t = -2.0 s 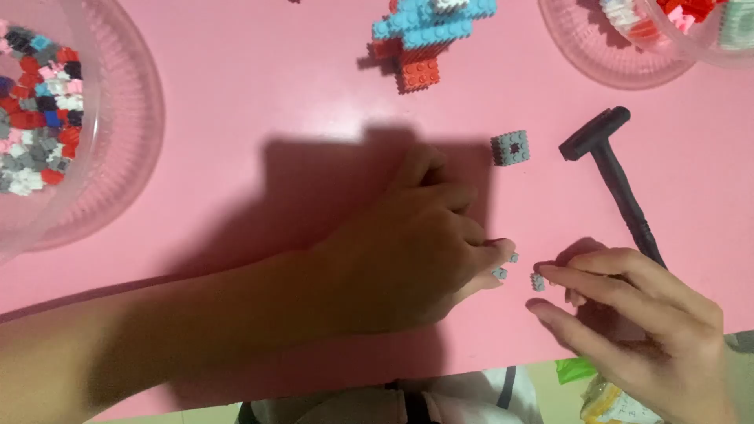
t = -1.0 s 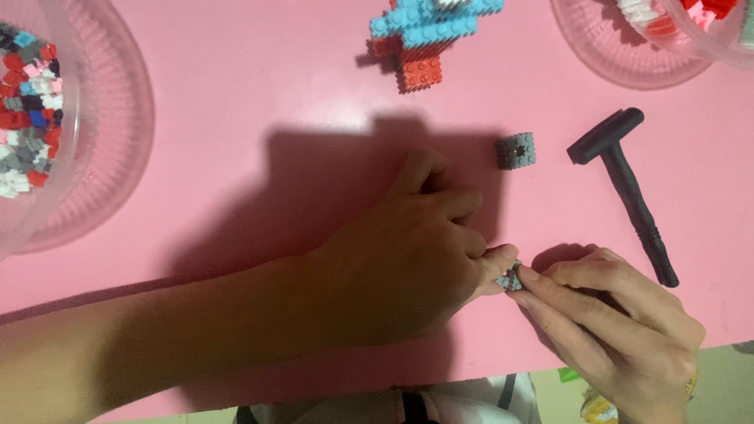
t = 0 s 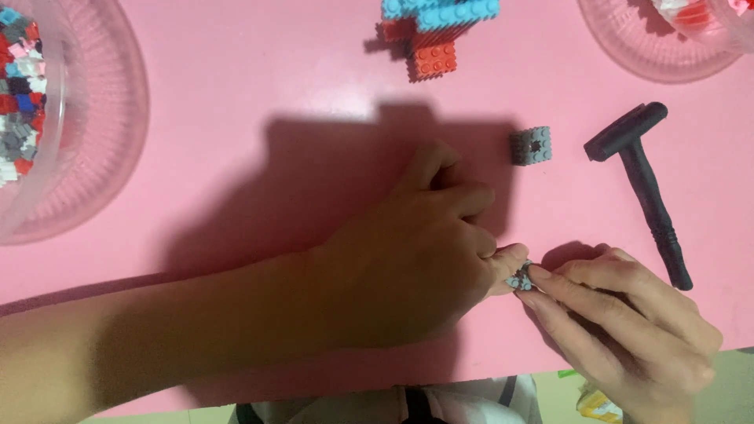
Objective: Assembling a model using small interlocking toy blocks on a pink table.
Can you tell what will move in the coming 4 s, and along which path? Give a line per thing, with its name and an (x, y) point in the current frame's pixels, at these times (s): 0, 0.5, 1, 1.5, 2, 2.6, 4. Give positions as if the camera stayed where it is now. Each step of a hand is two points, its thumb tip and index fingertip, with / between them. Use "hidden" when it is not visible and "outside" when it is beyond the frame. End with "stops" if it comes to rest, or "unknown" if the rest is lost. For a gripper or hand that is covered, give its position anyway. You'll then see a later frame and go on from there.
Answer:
left hand: (514, 254)/(445, 271) (495, 249)/(455, 269) (506, 260)/(458, 273) (505, 260)/(451, 276) (502, 253)/(447, 274) (500, 249)/(456, 269) (503, 245)/(441, 274)
right hand: (526, 266)/(532, 288) (518, 276)/(539, 276) (528, 278)/(529, 285) (534, 267)/(525, 273) (529, 282)/(534, 271) (525, 277)/(528, 266) (523, 278)/(533, 271)

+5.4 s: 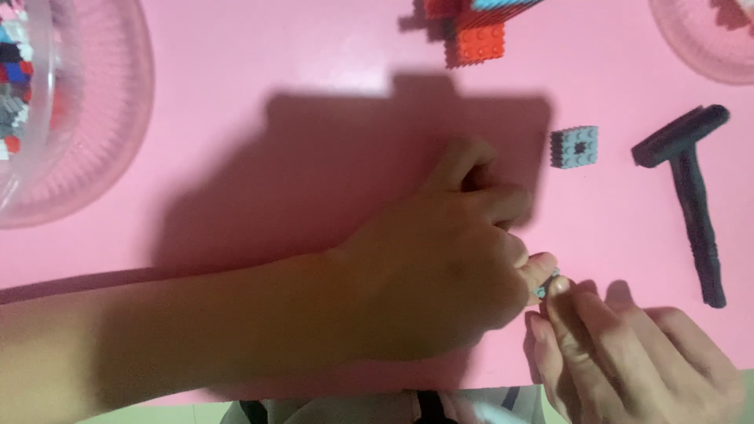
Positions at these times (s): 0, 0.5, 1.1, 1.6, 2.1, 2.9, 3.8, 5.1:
gray hollow block cube: (576, 146) (576, 146) (652, 247) (562, 276) (560, 273) (584, 292) (574, 310) (603, 323)
left hand: (525, 256)/(480, 278) (565, 285)/(508, 286) (528, 324)/(525, 254) (529, 314)/(501, 249) (478, 266)/(372, 243) (548, 364)/(676, 266) (606, 320)/(610, 344) (658, 376)/(636, 375)
right hand: (531, 318)/(551, 289) (610, 255)/(620, 277) (626, 287)/(677, 245) (554, 316)/(568, 276) (562, 282)/(571, 248) (555, 319)/(581, 304) (540, 367)/(562, 296) (648, 401)/(643, 310)

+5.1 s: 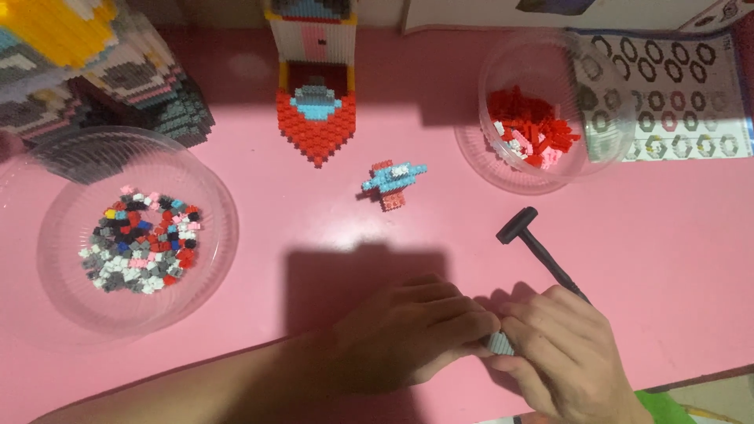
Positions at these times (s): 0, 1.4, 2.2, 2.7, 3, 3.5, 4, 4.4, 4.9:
gray hollow block cube: (500, 342) (516, 350) (474, 315) (469, 317) (464, 321) (471, 291) (449, 268) (449, 256) (464, 280)
clear plastic bowl of mostly red blocks: (551, 108) (551, 108) (551, 108) (551, 108) (551, 108) (551, 108) (542, 124) (537, 129) (549, 125)
left hand: (489, 339)/(477, 340) (471, 420)/(459, 355) (483, 329)/(473, 328) (485, 341)/(470, 328) (492, 346)/(491, 336) (473, 307)/(485, 302) (478, 285)/(460, 278) (466, 272)/(467, 259) (472, 296)/(476, 271)
right hand: (502, 363)/(495, 317) (504, 367)/(506, 318) (458, 320)/(491, 300) (459, 334)/(477, 301) (466, 313)/(472, 310) (583, 113)/(575, 94) (551, 140)/(517, 100) (614, 99)/(548, 104) (575, 95)/(571, 99)

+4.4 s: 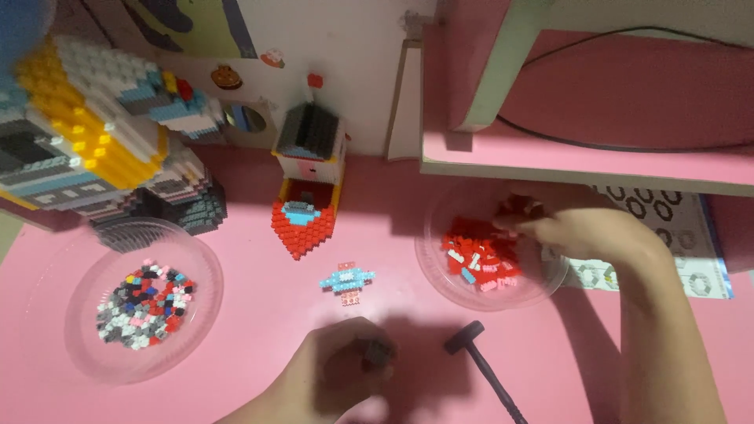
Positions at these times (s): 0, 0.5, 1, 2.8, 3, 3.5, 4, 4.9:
gray hollow block cube: (377, 353) (386, 379) (389, 381) (360, 385) (366, 381) (371, 367) (368, 367) (398, 329)
left hand: (389, 371)/(392, 359) (389, 396)/(399, 372) (393, 403)/(399, 380) (377, 420)/(360, 383) (375, 391)/(362, 376) (380, 415)/(355, 358) (359, 317)/(338, 236) (334, 295)/(349, 277)
right hand: (545, 233)/(496, 228) (501, 228)/(503, 229) (507, 219)/(491, 218) unknown

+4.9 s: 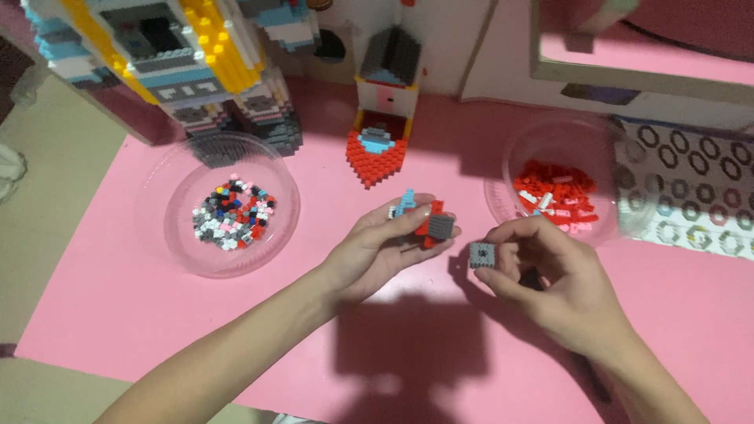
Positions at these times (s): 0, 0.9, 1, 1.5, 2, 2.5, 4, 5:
gray hollow block cube: (482, 254) (472, 248) (472, 246) (478, 244) (464, 247) (464, 246) (446, 306) (443, 312)
blue and red block figure: (422, 220) (423, 231) (424, 230) (429, 232) (436, 236) (433, 232) (449, 265) (454, 271)
left hand: (422, 215)/(432, 204) (437, 259)/(434, 215) (437, 255)/(432, 213) (417, 213)/(439, 204) (428, 215)/(449, 209) (433, 224)/(444, 207) (442, 263)/(439, 273) (448, 276)/(430, 278)
right hand: (480, 274)/(491, 245) (474, 266)/(488, 241) (478, 264)/(488, 239) (477, 259)/(525, 215) (471, 254)/(501, 228) (461, 254)/(476, 236) (437, 314)/(443, 233) (435, 323)/(445, 246)

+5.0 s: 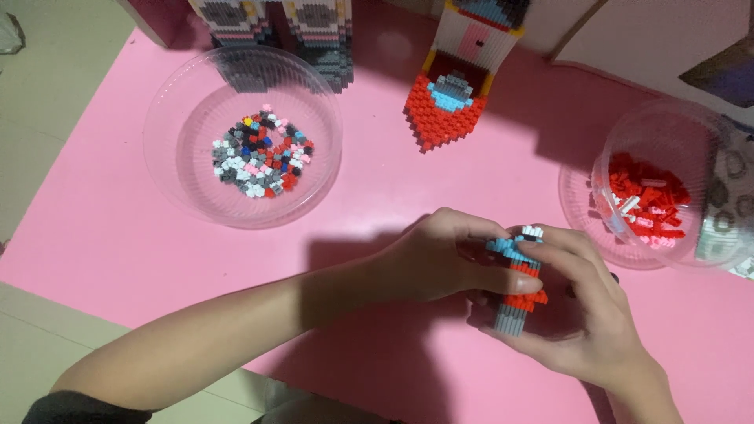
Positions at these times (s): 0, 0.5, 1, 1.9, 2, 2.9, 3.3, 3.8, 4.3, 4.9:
gray hollow block cube: (509, 323) (508, 319) (508, 319) (509, 331) (509, 328) (508, 331) (513, 331) (514, 335) (512, 317) (508, 278)
blue and red block figure: (521, 273) (516, 270) (517, 268) (522, 280) (522, 278) (521, 280) (528, 281) (530, 284) (527, 266) (514, 230)
left hand: (531, 288)/(506, 284) (528, 283)/(502, 282) (527, 277)/(520, 277) (533, 291)/(485, 293) (533, 291)/(476, 286) (530, 290)/(522, 289) (524, 270)/(529, 279) (511, 270)/(485, 278) (529, 279)/(522, 278) (516, 239)/(517, 228)
right hand: (483, 325)/(520, 245) (483, 325)/(518, 245) (479, 318)/(514, 244) (470, 318)/(528, 255) (470, 321)/(528, 254) (480, 336)/(533, 252) (487, 326)/(537, 257) (477, 322)/(537, 258) (493, 336)/(579, 232) (497, 292)/(585, 217)

